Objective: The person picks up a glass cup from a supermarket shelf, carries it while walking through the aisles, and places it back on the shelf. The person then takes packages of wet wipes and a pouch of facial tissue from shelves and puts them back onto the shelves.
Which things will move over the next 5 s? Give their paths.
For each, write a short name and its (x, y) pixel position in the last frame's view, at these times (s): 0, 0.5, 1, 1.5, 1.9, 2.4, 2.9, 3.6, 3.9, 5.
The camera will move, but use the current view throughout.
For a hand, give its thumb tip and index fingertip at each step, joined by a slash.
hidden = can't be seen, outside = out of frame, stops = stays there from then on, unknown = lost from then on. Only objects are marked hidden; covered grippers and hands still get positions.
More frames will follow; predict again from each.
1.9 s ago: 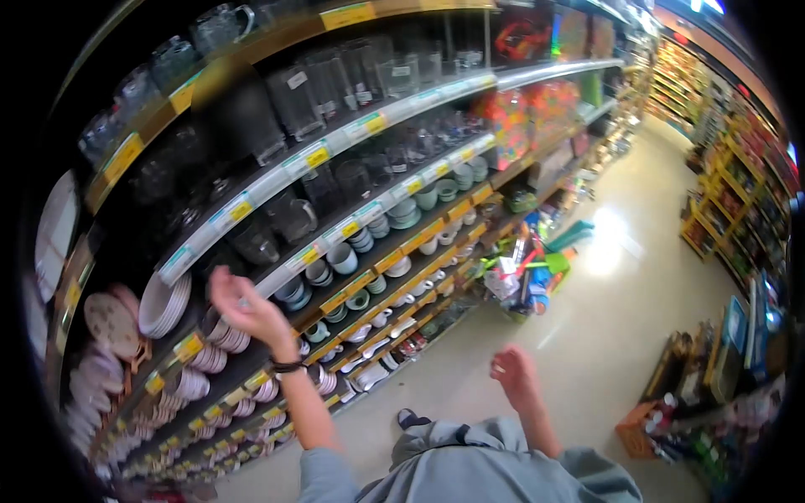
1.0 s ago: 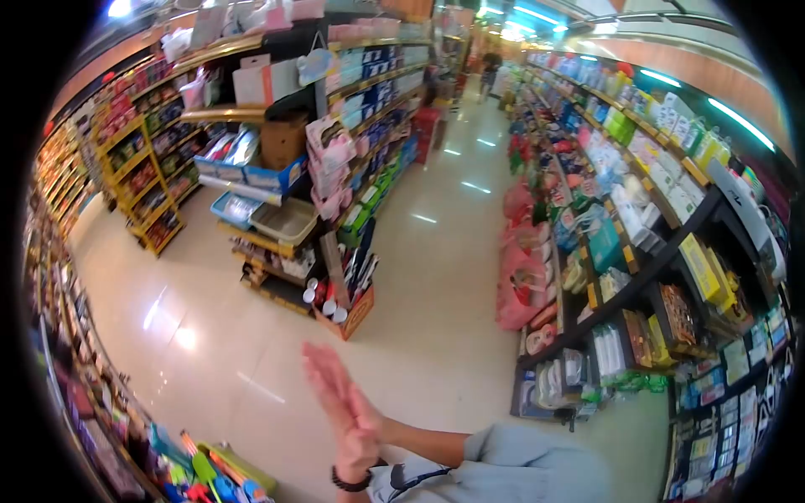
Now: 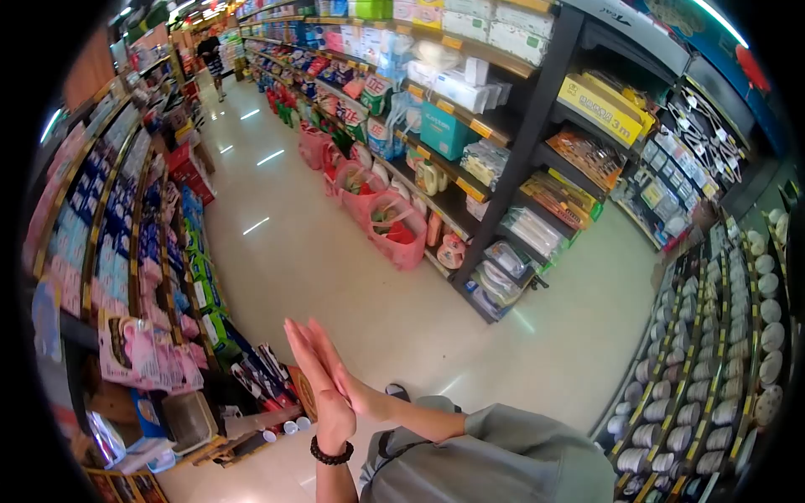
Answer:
white and blue baby wipes pack: (475, 72) (475, 72) (475, 72) (475, 72) (475, 72) (470, 73) (459, 107) (481, 183) (488, 233) (622, 322)
left hand: (330, 379)/(293, 326) (355, 240)/(354, 214) (291, 178)/(304, 168) (348, 179)/(355, 169) (398, 131)/(402, 128) (437, 89)/(441, 85) (436, 91)/(447, 97) (477, 137)/(491, 154) (489, 199)/(507, 210) (634, 291)/(630, 300)
right hand: (341, 367)/(317, 317) (370, 235)/(371, 217) (307, 185)/(317, 176) (397, 145)/(382, 144) (455, 84)/(460, 85) (477, 69)/(479, 71) (471, 114)/(474, 116) (470, 193)/(489, 227) (481, 236)/(498, 277) (631, 345)/(632, 358)

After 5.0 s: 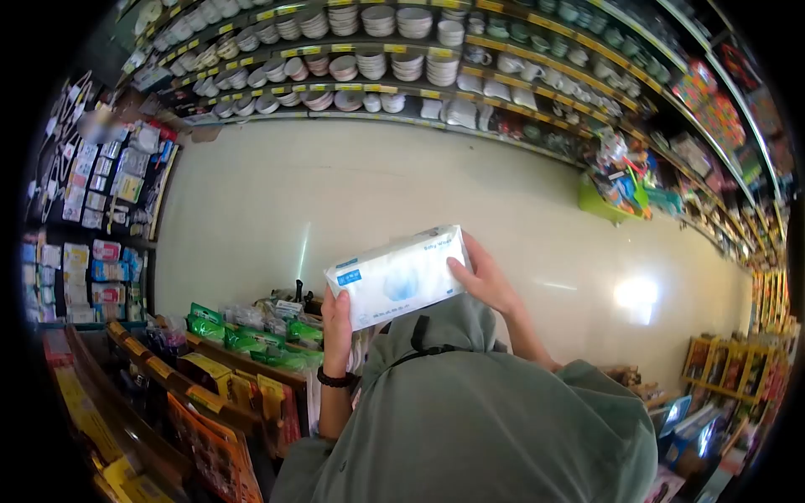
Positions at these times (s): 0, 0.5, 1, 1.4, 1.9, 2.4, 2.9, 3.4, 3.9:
white and blue baby wipes pack: (399, 277) (313, 149) (239, 122) (181, 135) (161, 142) (130, 139) (113, 151) (97, 168) (101, 138)
left hand: (342, 288)/(346, 271) (283, 168)/(278, 162) (227, 141)/(220, 143) (174, 150)/(170, 154) (155, 156)/(154, 161) (128, 149)/(126, 156) (109, 159)/(107, 172) (95, 175)/(93, 188) (98, 143)/(94, 155)
right hand: (450, 259)/(451, 230) (342, 131)/(347, 109) (252, 108)/(258, 86) (189, 119)/(195, 104) (164, 126)/(168, 119) (133, 126)/(136, 115) (114, 139)/(120, 129) (99, 156)/(100, 153) (106, 127)/(106, 123)

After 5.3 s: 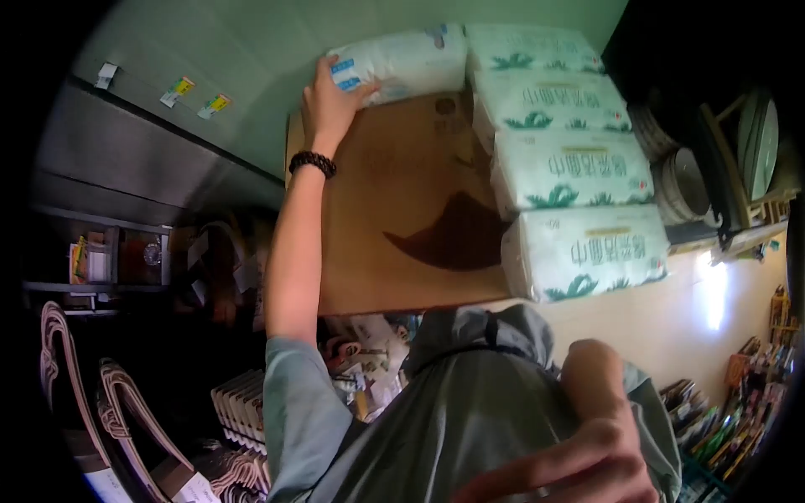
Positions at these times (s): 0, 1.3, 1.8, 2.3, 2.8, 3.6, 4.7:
left hand: (377, 85)/(334, 58) (636, 419)/(647, 407) (718, 411)/(722, 408) (720, 382)/(722, 383) (756, 369)/(757, 368) (777, 331)/(776, 330) (775, 371)/(774, 373)
right hand: outside (653, 429)/(657, 418) (703, 400)/(705, 393) (719, 393)/(719, 389) (750, 359)/(750, 356) (777, 337)/(775, 336) (773, 372)/(771, 371)

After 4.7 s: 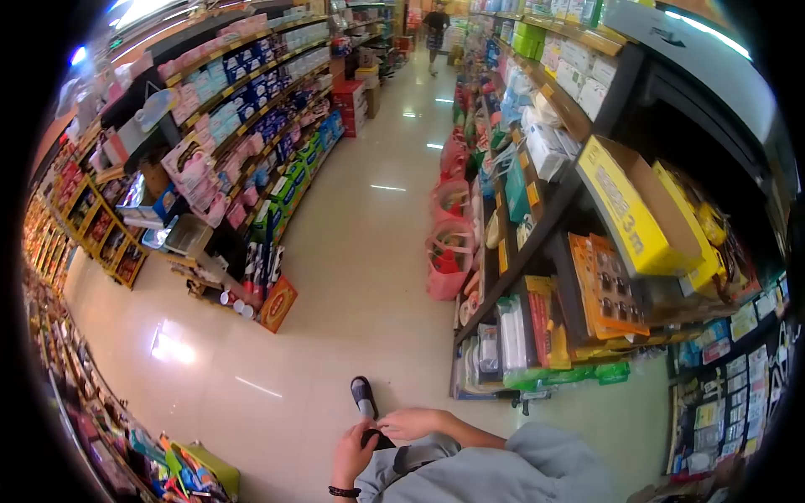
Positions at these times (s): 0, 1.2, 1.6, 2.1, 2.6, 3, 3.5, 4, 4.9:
white and blue baby wipes pack: (546, 151) (546, 151) (546, 151) (546, 151) (500, 146) (446, 151) (369, 229) (350, 337) outside
left hand: (376, 436)/(369, 423) (407, 191)/(412, 187) (472, 151)/(480, 148) (521, 131)/(531, 119) (487, 111)/(502, 117) (455, 115)/(474, 128) (386, 167)/(398, 195) (394, 342)/(408, 373) outside
right hand: (385, 436)/(379, 429) (426, 166)/(424, 164) (498, 154)/(504, 150) (525, 153)/(547, 157) (484, 149)/(500, 159) (421, 153)/(439, 165) (355, 254)/(362, 283) (336, 366)/(373, 372) outside

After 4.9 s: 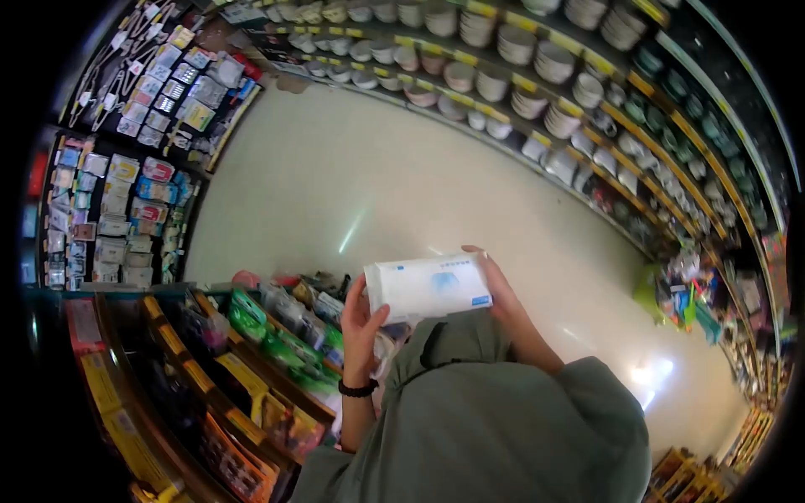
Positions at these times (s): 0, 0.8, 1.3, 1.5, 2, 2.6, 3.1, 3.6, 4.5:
white and blue baby wipes pack: (428, 287) (284, 118) (216, 105) (200, 113) (170, 101) (167, 91) (176, 66) (180, 47) outside
left hand: (388, 310)/(363, 276) (266, 132)/(284, 128) (213, 119)/(219, 118) (195, 127)/(199, 130) (163, 108)/(169, 106) (161, 91)/(164, 95) (171, 71)/(166, 67) (179, 50)/(180, 40) outside
right hand: (478, 255)/(461, 252) (290, 100)/(289, 83) (222, 81)/(215, 73) (207, 92)/(202, 87) (177, 83)/(178, 75) (173, 75)/(176, 65) (178, 62)/(187, 55) (190, 45)/(196, 40) (199, 9)/(201, 5)

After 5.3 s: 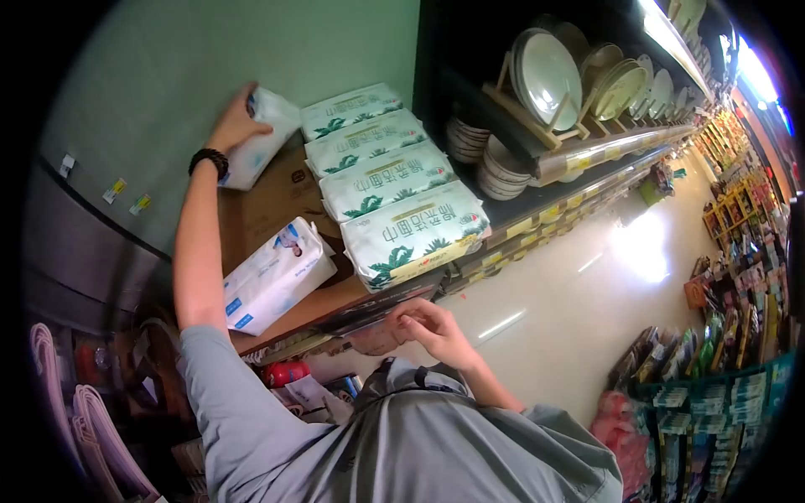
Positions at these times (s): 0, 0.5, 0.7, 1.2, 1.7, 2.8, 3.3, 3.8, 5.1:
white and blue baby wipes pack: (258, 136) (239, 169) (252, 159) (259, 160) (259, 160) (239, 123) (241, 176) (289, 158) (234, 198)
white and blue baby wipes pack: (277, 275) (277, 275) (277, 275) (277, 275) (281, 267) (283, 253) stops
left hand: (267, 127)/(256, 85) (220, 186)/(199, 169) (237, 177)/(212, 162) (251, 216)/(237, 181) (275, 300)/(248, 247) (241, 123)/(220, 101) (223, 198)/(190, 169) (262, 162)/(303, 128) (215, 216)/(204, 189)
right hand: (403, 320)/(393, 316) (380, 338)/(371, 336) (386, 337)/(378, 335) (391, 330)/(383, 330) (371, 343)/(363, 343) (437, 303)/(430, 304) (418, 315)/(410, 315) (421, 312)/(412, 313) (407, 329)/(399, 331)

